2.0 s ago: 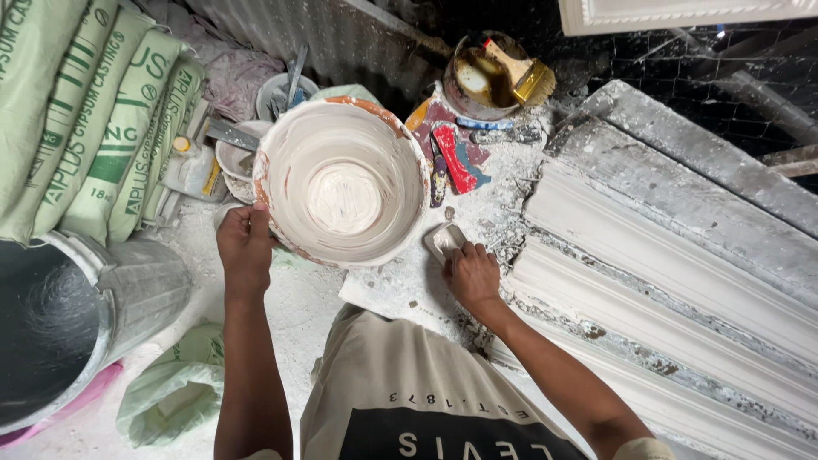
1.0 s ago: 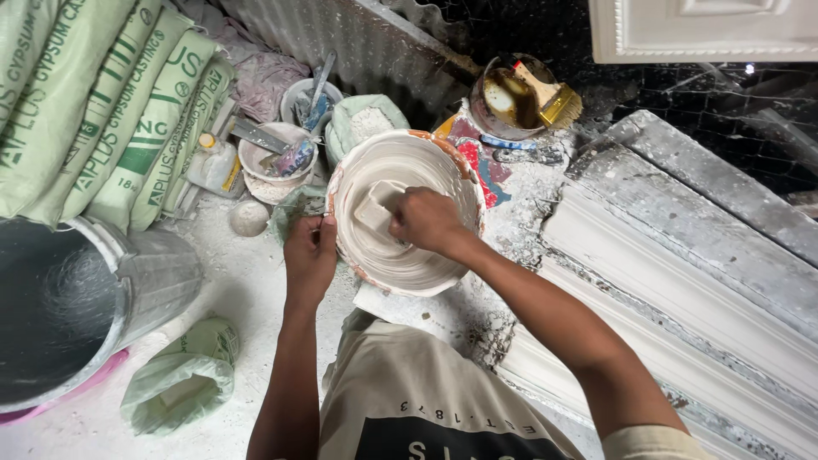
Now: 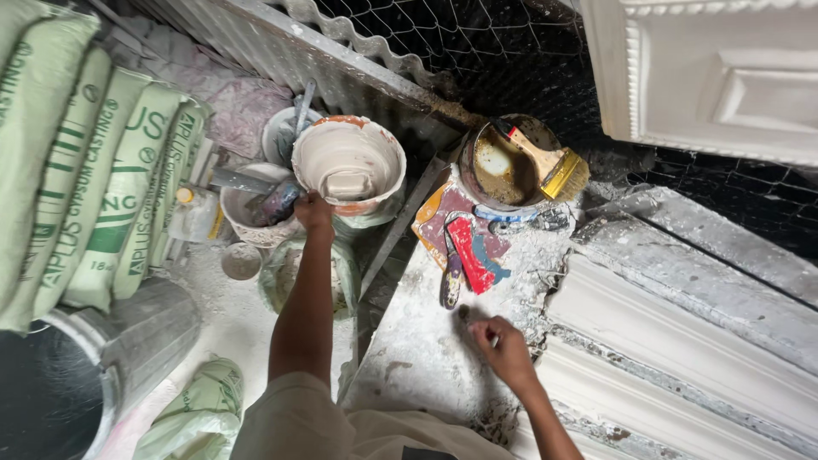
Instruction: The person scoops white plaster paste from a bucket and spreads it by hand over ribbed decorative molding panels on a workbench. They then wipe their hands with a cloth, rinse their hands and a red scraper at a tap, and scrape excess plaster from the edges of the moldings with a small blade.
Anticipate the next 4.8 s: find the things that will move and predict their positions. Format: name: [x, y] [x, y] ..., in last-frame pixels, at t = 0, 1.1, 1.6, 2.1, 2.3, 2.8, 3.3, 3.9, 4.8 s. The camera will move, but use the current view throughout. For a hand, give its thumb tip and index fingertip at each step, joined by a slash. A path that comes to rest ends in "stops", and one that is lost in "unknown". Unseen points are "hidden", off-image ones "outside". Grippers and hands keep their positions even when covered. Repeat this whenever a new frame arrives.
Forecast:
small white rectangular scoop: [348, 185] [366, 180] [366, 180] hidden hidden hidden hidden hidden hidden
purple-handled small blade: [451, 272] [451, 272] [509, 312] [576, 359] [599, 367] [380, 366] [379, 380] [355, 370] [412, 426]
left hand: [310, 174]/[318, 183] [462, 285]/[446, 254] [424, 307]/[400, 292] [544, 364]/[517, 328] [565, 361]/[539, 324] [371, 337]/[345, 327] [377, 356]/[371, 331] [382, 362]/[369, 346] [419, 396]/[429, 394]
right hand: [475, 330]/[473, 327] [487, 287]/[496, 268] [615, 294]/[615, 279] outside outside [537, 345]/[535, 331] [485, 411]/[477, 404] [523, 420]/[518, 412] [522, 432]/[527, 414]

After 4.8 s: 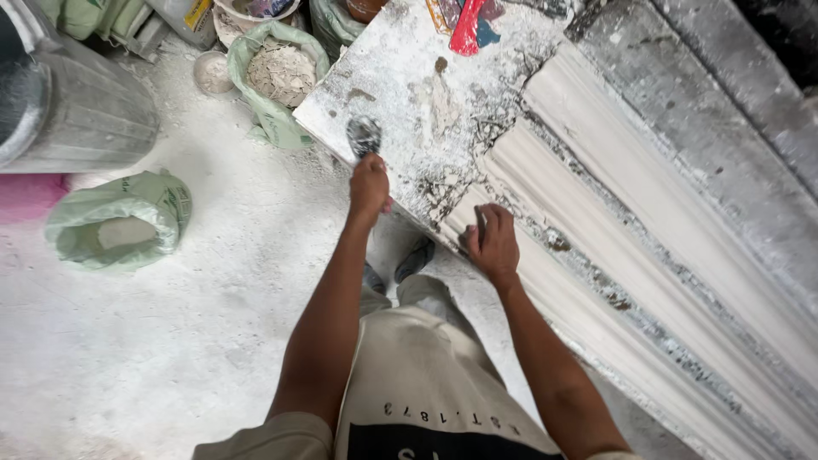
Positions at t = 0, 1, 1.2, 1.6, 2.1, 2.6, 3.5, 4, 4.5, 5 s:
purple-handled small blade: [367, 149] [321, 274] [278, 345] [382, 251] [423, 236] [431, 238] [436, 200] [394, 220] [400, 220] [408, 210]
left hand: [378, 156]/[389, 162] [348, 282]/[333, 268] [304, 330]/[277, 336] [380, 269]/[377, 246] [406, 257]/[407, 238] [413, 261]/[416, 246] [422, 213]/[424, 212] [414, 215]/[415, 207] [421, 214]/[420, 210] [425, 209]/[424, 202]
right hand: [471, 225]/[481, 205] [475, 222]/[482, 203] [458, 215]/[463, 202] [455, 194]/[448, 196] [482, 196]/[484, 208] [483, 210]/[486, 202] [474, 203]/[469, 187] [454, 194]/[453, 183] [453, 197]/[454, 184] [450, 202]/[457, 183]

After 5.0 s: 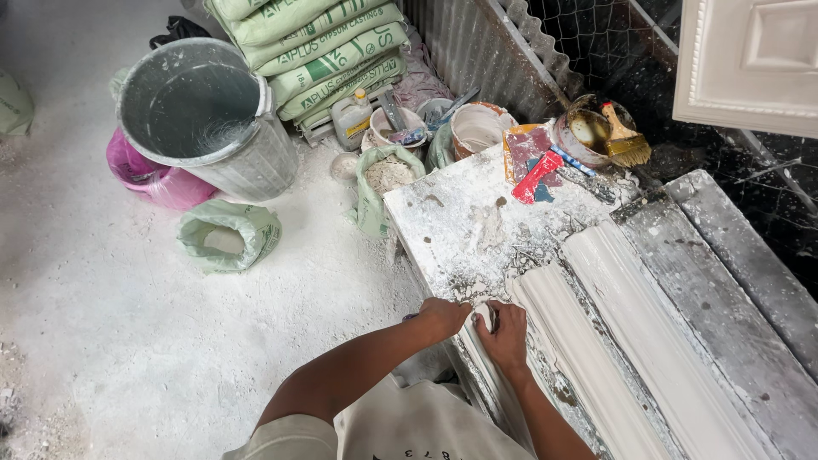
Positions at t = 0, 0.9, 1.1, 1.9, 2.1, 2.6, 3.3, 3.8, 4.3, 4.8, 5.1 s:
purple-handled small blade: [441, 312] [465, 310] [465, 309] [448, 313] [447, 314] [444, 318] [469, 322] [464, 320] [471, 325] stops
left hand: [455, 317]/[458, 312] [457, 319]/[458, 314] [458, 319]/[459, 313] [459, 320]/[462, 310] [459, 320]/[462, 311] [457, 323]/[460, 314] [463, 332]/[463, 329] [451, 330]/[455, 325] [458, 338]/[463, 332] [454, 334]/[456, 330] [462, 333]/[462, 330]
right hand: [478, 317]/[490, 303] [475, 321]/[489, 304] [474, 322]/[488, 305] [493, 313]/[495, 306] [487, 314]/[491, 310] [486, 317]/[491, 316] [495, 327]/[498, 320] [500, 340]/[498, 325] [496, 342]/[495, 331] stops

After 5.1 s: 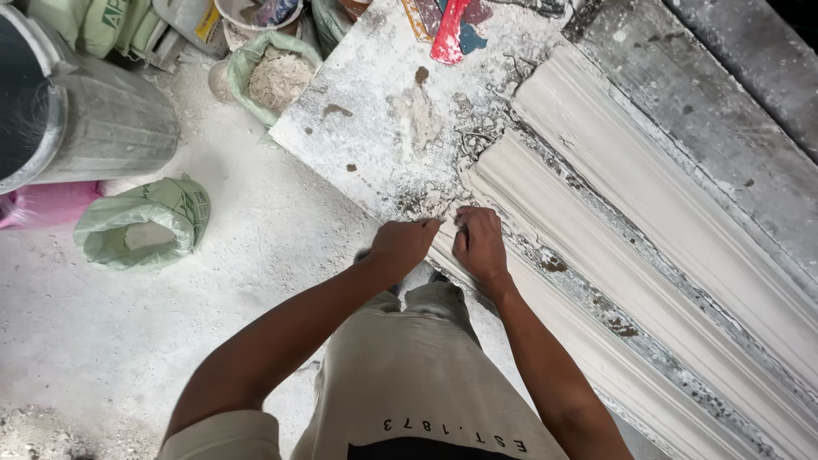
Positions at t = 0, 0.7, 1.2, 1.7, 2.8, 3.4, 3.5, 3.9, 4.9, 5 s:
purple-handled small blade: [432, 221] [437, 217] [441, 214] [442, 220] [453, 192] [469, 191] [472, 188] [471, 183] [478, 167] [479, 165]
left hand: [426, 235]/[425, 232] [448, 220]/[442, 218] [428, 226]/[427, 221] [426, 234]/[425, 233] [440, 213]/[440, 203] [455, 207]/[453, 199] [460, 204]/[455, 202] [465, 207]/[464, 202] [471, 181]/[469, 179] [465, 176]/[463, 175]
right hand: [466, 232]/[462, 224] [465, 232]/[464, 226] [466, 234]/[464, 227] [465, 237]/[464, 230] [463, 165]/[476, 166] [506, 164]/[509, 170] [511, 168]/[519, 161] [514, 176]/[513, 160] [505, 164]/[513, 163] [506, 163]/[514, 162]

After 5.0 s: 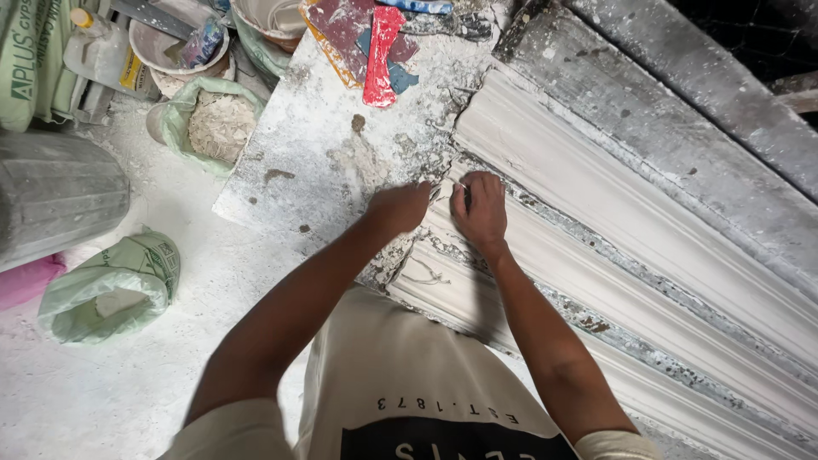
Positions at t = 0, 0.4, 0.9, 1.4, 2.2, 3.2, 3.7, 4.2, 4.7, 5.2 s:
purple-handled small blade: [432, 189] [431, 198] [427, 189] hidden hidden [323, 288] [325, 289] [346, 431] [353, 363] [464, 303]
left hand: [420, 203]/[419, 200] [426, 213]/[425, 211] [418, 204]/[417, 197] [432, 205]/[428, 201] [430, 197]/[424, 192] [342, 281]/[327, 280] [324, 288]/[314, 282] [352, 427]/[341, 429] [359, 355]/[354, 355] [467, 307]/[472, 290]
right hand: [457, 187]/[464, 185] [456, 187]/[461, 184] [456, 190]/[464, 191] [458, 201]/[465, 208] [457, 199]/[463, 206] [457, 206]/[464, 183] [485, 298]/[487, 286] [418, 320]/[411, 310] [447, 312]/[450, 308] [496, 324]/[487, 297]

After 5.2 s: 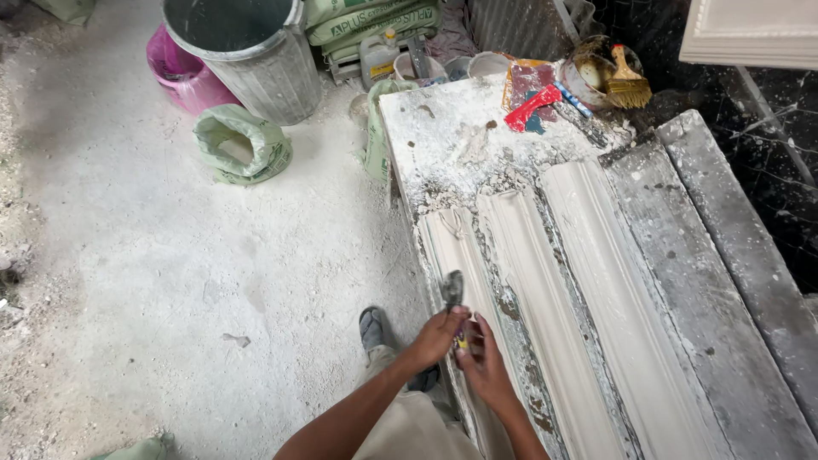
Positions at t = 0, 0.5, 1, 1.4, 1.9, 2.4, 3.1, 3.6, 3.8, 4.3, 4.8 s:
purple-handled small blade: [456, 309] [512, 326] [508, 331] [504, 330] [504, 329] [500, 327] [500, 327] [500, 329] [500, 331] [512, 330] [535, 292]
left hand: [458, 307]/[467, 315] [490, 309]/[489, 279] [487, 309]/[488, 281] [487, 309]/[489, 281] [486, 308]/[488, 281] [483, 306]/[487, 280] [484, 305]/[487, 280] [484, 307]/[488, 281] [485, 309]/[488, 283] [486, 300]/[489, 281] [518, 287]/[526, 257]
right hand: [465, 349]/[477, 320] [498, 341]/[524, 323] [493, 343]/[511, 327] [491, 342]/[511, 327] [490, 342]/[509, 326] [486, 341]/[505, 325] [486, 342]/[505, 325] [487, 343]/[505, 326] [488, 345]/[505, 329] [501, 346]/[518, 327] [532, 310]/[544, 292]

